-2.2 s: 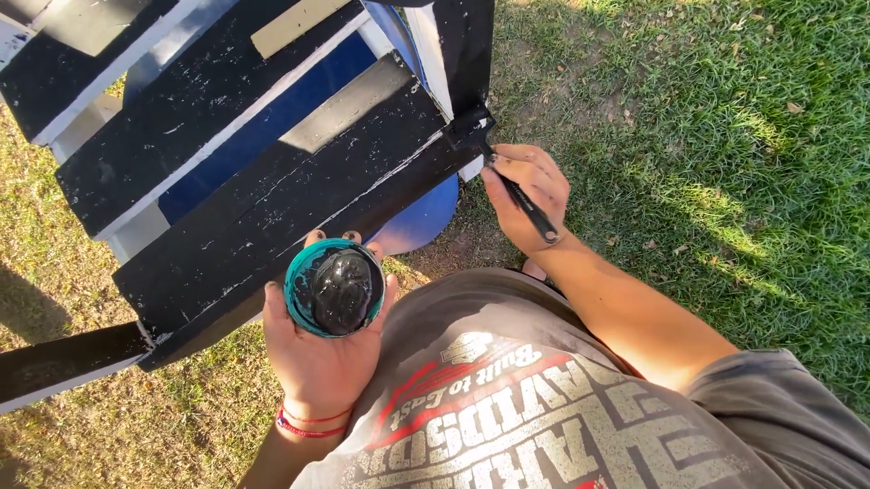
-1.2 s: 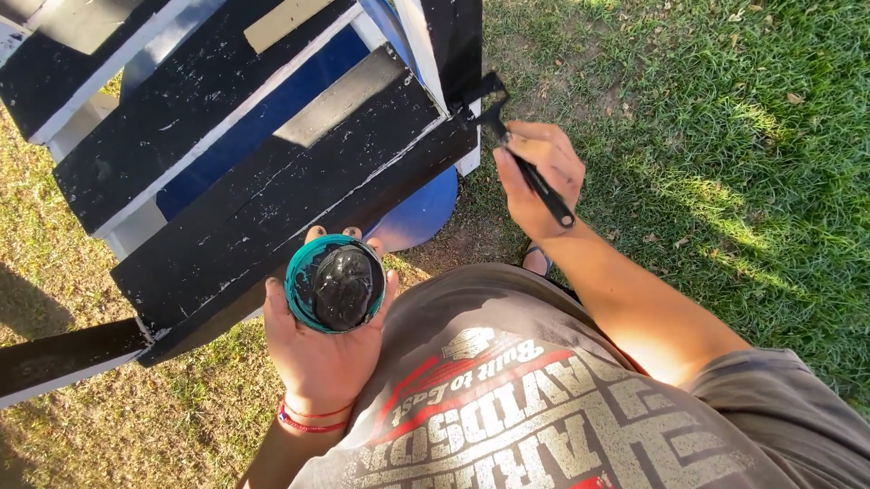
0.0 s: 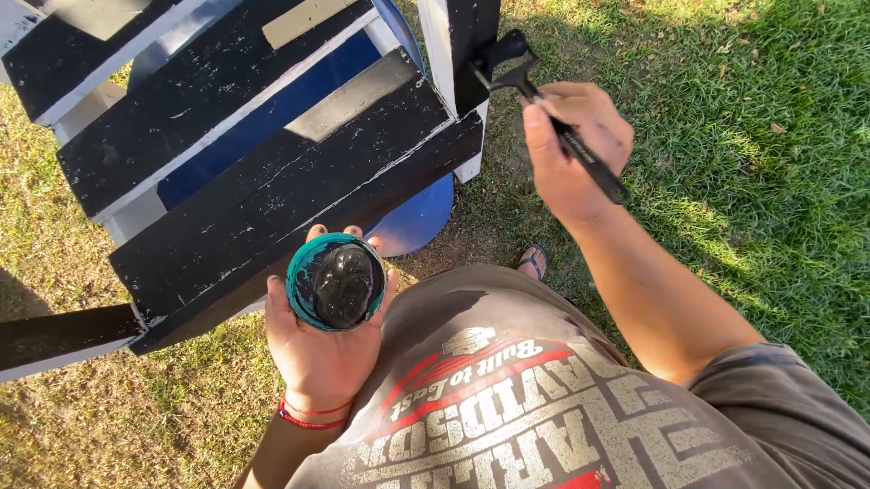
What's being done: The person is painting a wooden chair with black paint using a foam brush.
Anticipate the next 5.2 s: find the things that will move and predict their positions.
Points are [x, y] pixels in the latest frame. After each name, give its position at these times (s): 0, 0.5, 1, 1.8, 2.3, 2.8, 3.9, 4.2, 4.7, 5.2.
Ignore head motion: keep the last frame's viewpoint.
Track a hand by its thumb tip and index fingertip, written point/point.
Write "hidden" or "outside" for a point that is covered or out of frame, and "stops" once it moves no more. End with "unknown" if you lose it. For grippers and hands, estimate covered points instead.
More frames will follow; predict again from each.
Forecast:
teal cup of black paint: [336, 281] [337, 274] [334, 274] [330, 275] [334, 277] [333, 277] [334, 285] [333, 282] [328, 279] [365, 262]
small black foam paint roller: [551, 118] [541, 111] [530, 110] [524, 113] [500, 117] [549, 63] [513, 110] [529, 144] [541, 154] [639, 183]
left hand: [274, 276]/[319, 231] [273, 267]/[321, 224] [270, 267]/[320, 223] [264, 269]/[315, 223] [268, 271]/[319, 225] [270, 272]/[318, 225] [270, 282]/[316, 236] [269, 277]/[317, 233] [264, 273]/[311, 230] [303, 255]/[346, 213]
right hand: [535, 103]/[539, 106] [521, 114]/[533, 108] [514, 88]/[521, 101] [511, 108]/[513, 101] [484, 103]/[487, 100] [533, 62]/[536, 55] [499, 102]/[496, 97] [512, 132]/[510, 133] [527, 146]/[526, 138] [625, 171]/[601, 193]

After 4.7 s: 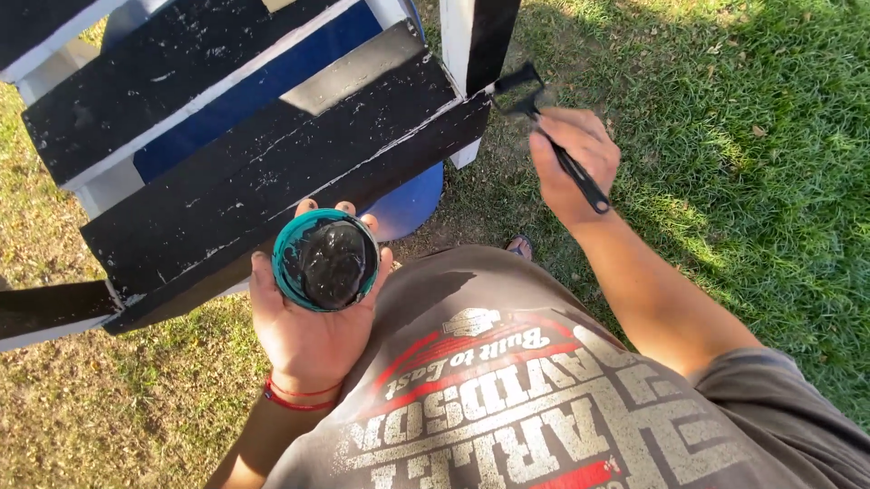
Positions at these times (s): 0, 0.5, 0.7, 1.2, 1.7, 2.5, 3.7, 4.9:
teal cup of black paint: [326, 261] [365, 244] [401, 241] [440, 261] [435, 283] [457, 438] outside outside
small black foam paint roller: [549, 140] [643, 175] [624, 189] [616, 165] [588, 173] [566, 452] outside outside
left hand: [259, 251]/[309, 208] [302, 234]/[346, 192] [346, 237]/[379, 192] [385, 267]/[411, 216] [385, 294]/[404, 244] [394, 455]/[427, 393] outside outside
right hand: [536, 131]/[534, 123] [630, 163]/[603, 184] [605, 198]/[594, 190] [612, 171]/[595, 168] [599, 183]/[595, 183] [574, 452]/[552, 450] outside outside

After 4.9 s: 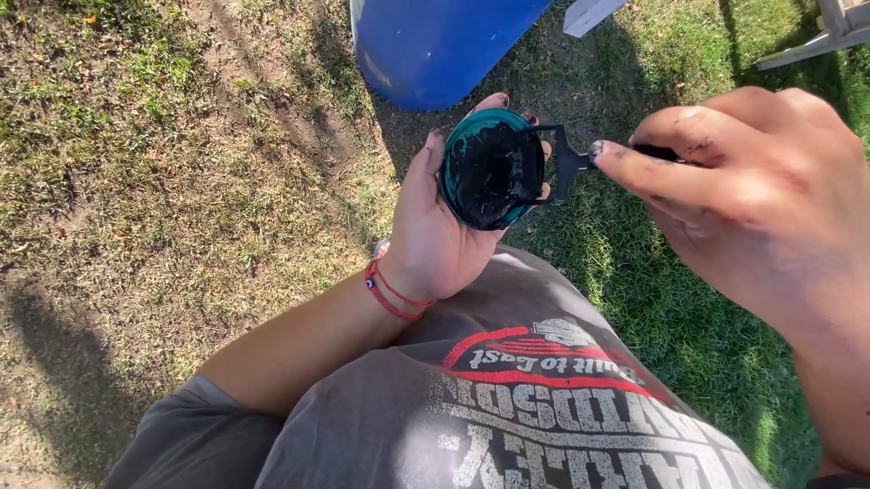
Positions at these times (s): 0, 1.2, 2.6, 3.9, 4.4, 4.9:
teal cup of black paint: [492, 170] [479, 173] [501, 159] [549, 119] [557, 123] [542, 136]
small black foam paint roller: [618, 159] [603, 167] [607, 163] [613, 46] [606, 28] [594, 42]
left hand: [435, 132]/[501, 100] [421, 139]/[486, 104] [451, 121]/[511, 93] [528, 79]/[542, 76] [537, 84]/[543, 84] [516, 100]/[529, 95]
right hand: [634, 156]/[600, 161] [623, 176]/[591, 173] [632, 165]/[597, 169] [614, 45]/[600, 55] [609, 26]/[595, 23] [595, 41]/[586, 39]

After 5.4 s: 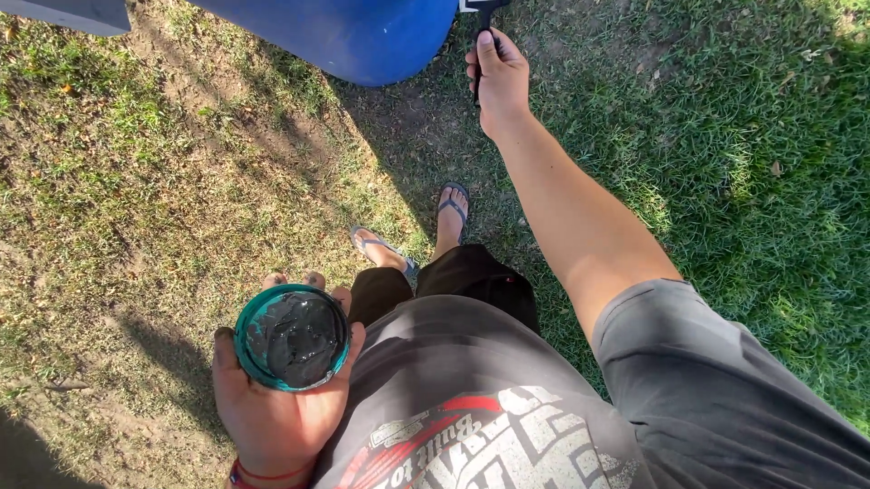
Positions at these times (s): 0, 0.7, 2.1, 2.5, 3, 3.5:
teal cup of black paint: [292, 337] [300, 338] [305, 327] [310, 328] [309, 329] [316, 332]
small black foam paint roller: [483, 41] [476, 59] [473, 55] [468, 70] [477, 52] [468, 54]
left hand: [221, 333]/[281, 282] [233, 336]/[284, 288] [244, 325]/[296, 282] [248, 325]/[291, 282] [248, 325]/[292, 283] [255, 330]/[297, 285]
right hand: [485, 38]/[479, 27] [478, 56]/[470, 53] [477, 48]/[466, 57] [469, 64]/[459, 70] [479, 44]/[468, 54] [470, 50]/[459, 58]

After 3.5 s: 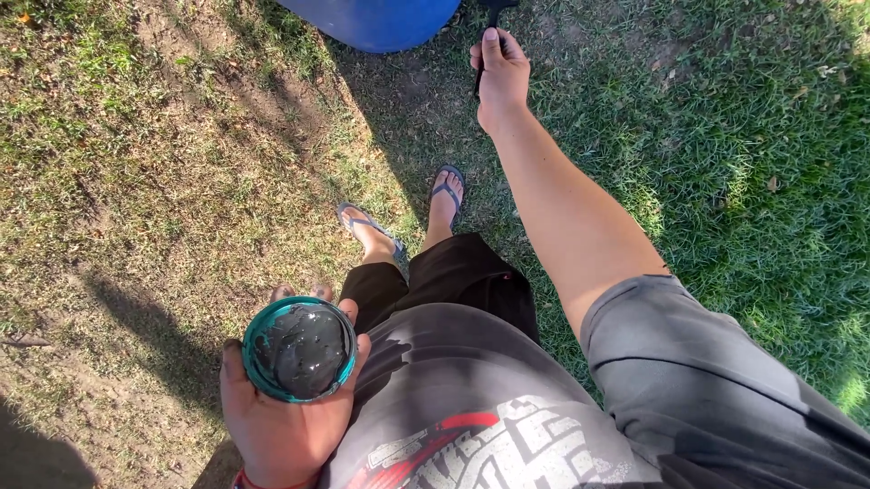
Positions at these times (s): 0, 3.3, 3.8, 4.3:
teal cup of black paint: [300, 349] [299, 361] [298, 366] [293, 372]
small black foam paint roller: [488, 35] hidden outside outside
left hand: [231, 346]/[281, 294] [202, 364]/[274, 284] [197, 371]/[268, 293] [193, 375]/[262, 296]

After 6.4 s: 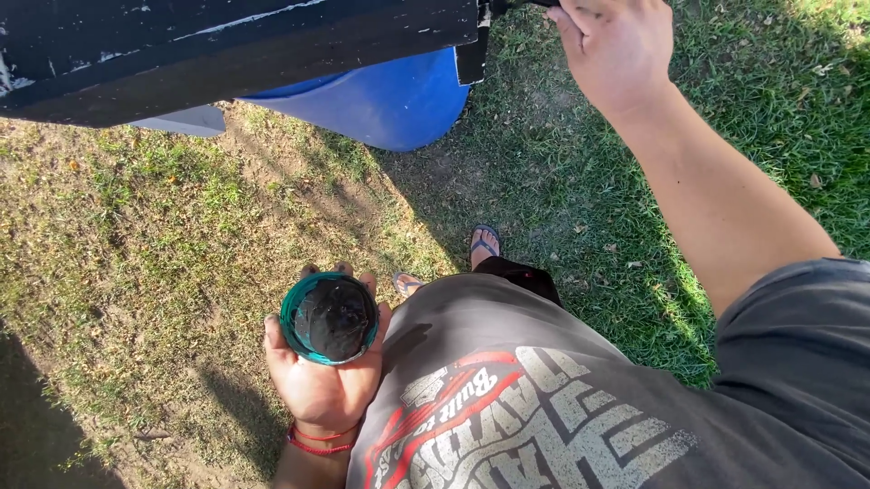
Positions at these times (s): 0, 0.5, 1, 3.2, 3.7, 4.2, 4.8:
teal cup of black paint: [329, 318] [335, 319] [338, 315] [339, 307] stops
small black foam paint roller: [544, 3] outside outside outside outside outside [552, 1]
left hand: [272, 317]/[308, 271] [275, 318]/[313, 270] [281, 315]/[321, 267] [282, 306]/[323, 259] stops

